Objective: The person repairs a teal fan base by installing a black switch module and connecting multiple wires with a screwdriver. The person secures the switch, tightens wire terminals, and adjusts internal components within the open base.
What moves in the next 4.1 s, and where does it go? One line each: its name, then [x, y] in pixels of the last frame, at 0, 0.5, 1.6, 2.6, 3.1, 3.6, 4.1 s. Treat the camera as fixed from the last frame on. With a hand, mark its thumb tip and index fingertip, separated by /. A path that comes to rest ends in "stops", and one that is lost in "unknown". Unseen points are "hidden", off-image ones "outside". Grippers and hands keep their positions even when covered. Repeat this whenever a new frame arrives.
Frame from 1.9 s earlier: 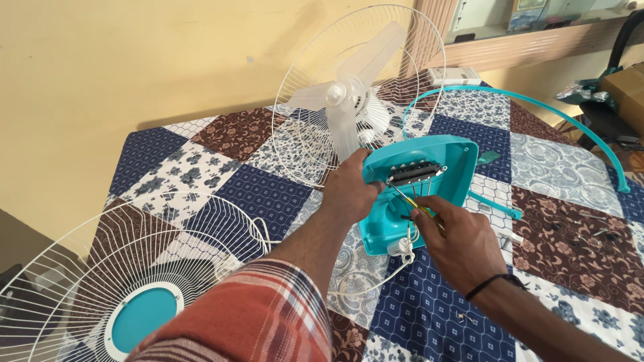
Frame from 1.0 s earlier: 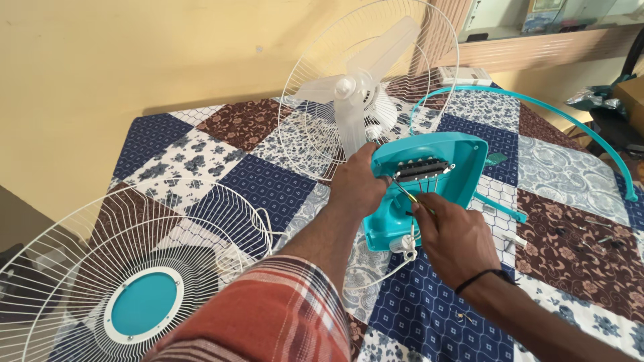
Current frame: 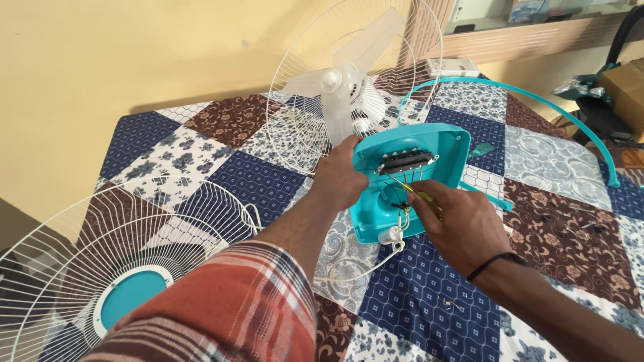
yellow-handled screwdriver: [412, 192] [406, 194] [399, 185] [405, 197] [398, 196] stops
left hand: [360, 180]/[362, 146] [364, 181]/[362, 148] [377, 177]/[361, 147] [381, 177]/[367, 145] [380, 179]/[366, 149] [370, 179]/[363, 148] [365, 177]/[364, 147]
right hand: [413, 200]/[415, 191] [403, 198]/[404, 189] [405, 198]/[404, 190] [402, 203]/[403, 192] [401, 202]/[401, 197] [397, 192]/[388, 202] [407, 193]/[387, 198]

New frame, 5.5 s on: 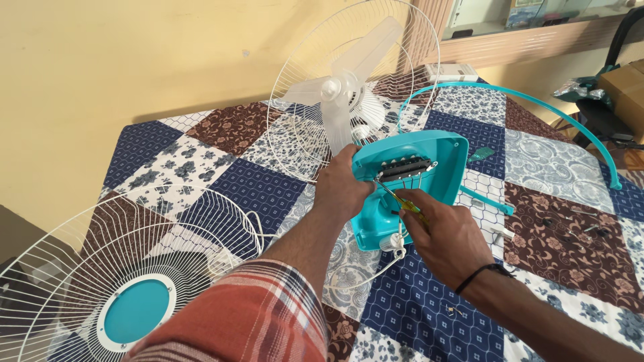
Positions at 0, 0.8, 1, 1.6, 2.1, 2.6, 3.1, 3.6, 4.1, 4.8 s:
yellow-handled screwdriver: [404, 203] [391, 193] [390, 191] [402, 202] [433, 208] [417, 202] [399, 203] [396, 198] [397, 201] [396, 207]
left hand: [374, 187]/[361, 155] [373, 186]/[360, 155] [372, 185]/[358, 155] [382, 183]/[368, 151] [388, 177]/[386, 143] [380, 164]/[388, 142] [365, 165]/[387, 145] stops
right hand: [402, 213]/[399, 195] [401, 210]/[394, 195] [401, 210]/[394, 192] [407, 196]/[393, 204] [440, 223]/[438, 216] [424, 221]/[414, 190] [412, 227]/[398, 196] [413, 221]/[401, 196] [407, 215]/[400, 196] [407, 204]/[389, 206]

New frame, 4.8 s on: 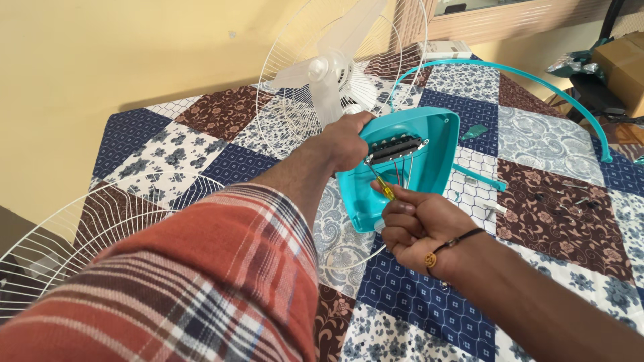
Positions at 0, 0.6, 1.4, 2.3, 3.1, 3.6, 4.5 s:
yellow-handled screwdriver: [384, 187] [403, 187] [395, 183] [394, 184] [384, 182] [379, 188] [396, 184]
right hand: [396, 184]/[378, 186] [402, 194]/[396, 176] [395, 194]/[390, 177] [392, 194]/[387, 176] [390, 187]/[388, 182] [390, 186]/[369, 186] [393, 189]/[391, 176]

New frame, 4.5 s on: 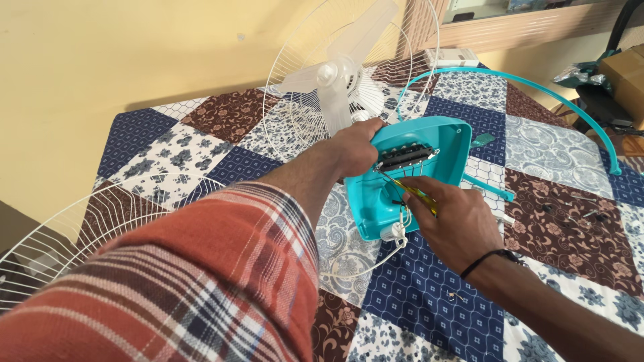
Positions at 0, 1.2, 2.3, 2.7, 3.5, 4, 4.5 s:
yellow-handled screwdriver: [411, 191] [407, 192] [406, 192] [405, 191] [393, 188] [392, 192] [406, 184]
right hand: [408, 197]/[404, 183] [405, 201]/[402, 185] [405, 201]/[402, 184] [403, 198]/[399, 183] [401, 192]/[392, 194] [404, 192]/[382, 194] [411, 189]/[414, 190]

